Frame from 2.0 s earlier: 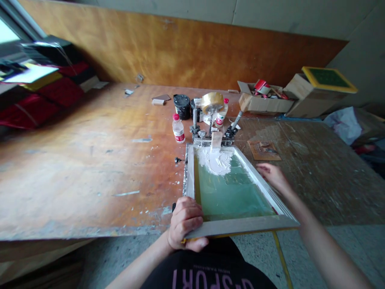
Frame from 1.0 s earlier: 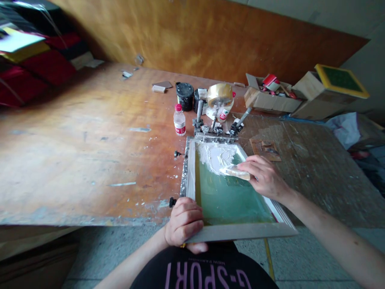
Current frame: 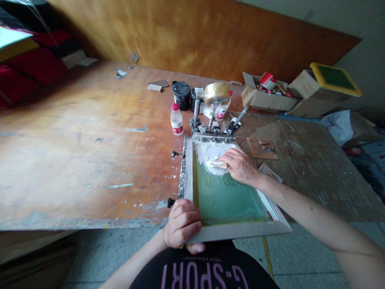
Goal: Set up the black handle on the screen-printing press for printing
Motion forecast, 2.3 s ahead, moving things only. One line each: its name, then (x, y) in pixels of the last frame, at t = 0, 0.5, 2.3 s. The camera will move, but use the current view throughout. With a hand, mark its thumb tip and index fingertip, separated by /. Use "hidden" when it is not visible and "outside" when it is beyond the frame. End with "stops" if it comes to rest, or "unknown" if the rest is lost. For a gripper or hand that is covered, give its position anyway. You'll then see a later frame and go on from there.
screen-printing frame with green mesh: (223, 185) (224, 184) (261, 185)
small wooden squeegee: (219, 164) (225, 152) (245, 151)
left hand: (205, 252)/(200, 228) (204, 252)/(200, 228) (217, 210)/(210, 185)
right hand: (226, 163)/(220, 165) (230, 155)/(229, 155) unknown

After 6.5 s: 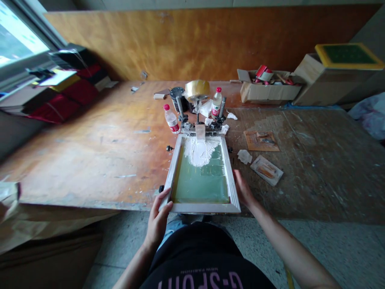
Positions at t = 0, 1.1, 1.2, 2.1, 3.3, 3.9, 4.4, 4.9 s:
small wooden squeegee: (200, 132) (200, 132) (200, 134) (211, 135) stops
clear plastic bottle with red cap: (172, 120) (172, 120) (172, 120) (172, 120) (170, 119) (165, 139) (159, 165) (167, 169)
crumpled white tissue: (225, 128) (225, 128) (225, 128) hidden hidden (226, 127) (233, 130) (225, 152)
folded white tissue: (244, 157) (244, 157) (244, 157) (244, 157) (245, 164) stops
left hand: (170, 203)/(169, 191) (174, 201)/(174, 191) (174, 201)/(173, 190) (162, 177)/(164, 167) (174, 121)/(168, 118) unknown
right hand: (230, 180)/(227, 174) (216, 146)/(210, 137) (206, 139)/(200, 128) (228, 131)/(228, 127) (248, 164)/(248, 163) (231, 133)/(231, 134) (236, 133)/(235, 132) (230, 154)/(230, 155)

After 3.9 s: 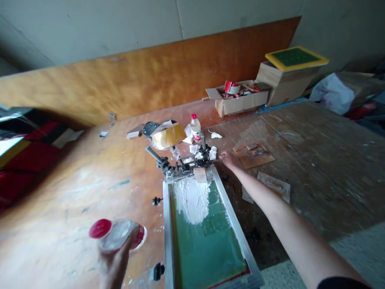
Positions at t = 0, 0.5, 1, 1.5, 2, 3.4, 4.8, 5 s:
clear plastic bottle with red cap: (145, 198) (142, 251) (153, 255) (158, 256) (150, 255) (148, 247) (135, 210) (131, 209)
crumpled white tissue: (214, 153) (222, 155) (222, 198) (217, 233) (220, 233) (216, 226) (187, 225) (192, 228)
right hand: (221, 158)/(221, 158) (226, 156)/(225, 155) (229, 200)/(230, 199) (223, 231)/(219, 225) (226, 230)/(220, 221) (223, 228)/(219, 225) (191, 232)/(188, 237) (196, 232)/(192, 237)

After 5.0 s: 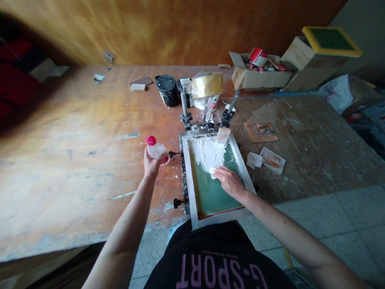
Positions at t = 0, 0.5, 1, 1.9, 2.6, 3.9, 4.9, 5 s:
crumpled white tissue: (214, 173) (214, 171) (219, 171) (216, 171) (216, 171) (214, 163) (209, 167) (213, 170)
right hand: (216, 177)/(212, 180) (215, 174)/(211, 178) (218, 173)/(216, 177) (217, 174)/(216, 177) (217, 175)/(216, 178) (220, 163)/(215, 165) (214, 167)/(212, 171) (217, 170)/(214, 175)

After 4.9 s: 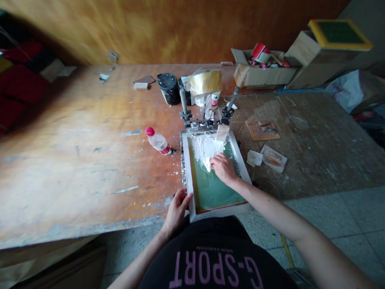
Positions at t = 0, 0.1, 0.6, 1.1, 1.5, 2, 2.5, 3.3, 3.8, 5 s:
crumpled white tissue: (208, 164) (211, 166) (208, 164) (207, 172) (209, 163) (205, 162) (215, 172) (212, 148) outside hidden
left hand: (191, 194)/(192, 189) (191, 194)/(192, 189) (191, 194)/(193, 188) (191, 194)/(192, 189) (191, 194)/(193, 188) (191, 194)/(193, 188) (191, 195)/(192, 189) (190, 198)/(192, 191) (138, 248)/(146, 237) (152, 226)/(158, 213)
right hand: (213, 163)/(211, 168) (215, 167)/(213, 171) (211, 162)/(210, 167) (211, 173)/(211, 179) (213, 166)/(210, 169) (207, 163)/(205, 166) (222, 172)/(219, 175) (216, 153)/(215, 153) outside (247, 161)/(243, 157)

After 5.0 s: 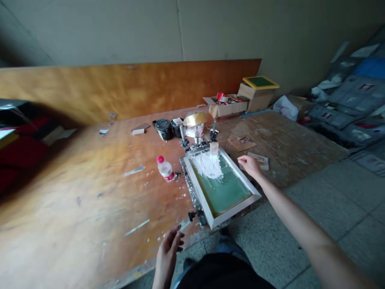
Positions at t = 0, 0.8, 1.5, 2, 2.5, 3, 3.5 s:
folded white tissue: hidden (234, 157) (211, 179) (212, 177) (210, 174) (219, 181) (221, 166)
left hand: (181, 232)/(181, 228) (209, 201)/(204, 202) (207, 203)/(203, 202) stops
right hand: (238, 162)/(235, 161) (239, 157)/(238, 159) (214, 181)/(215, 183) (215, 180)/(216, 183) (213, 175)/(212, 177) (222, 186)/(217, 187) (221, 172)/(216, 172)

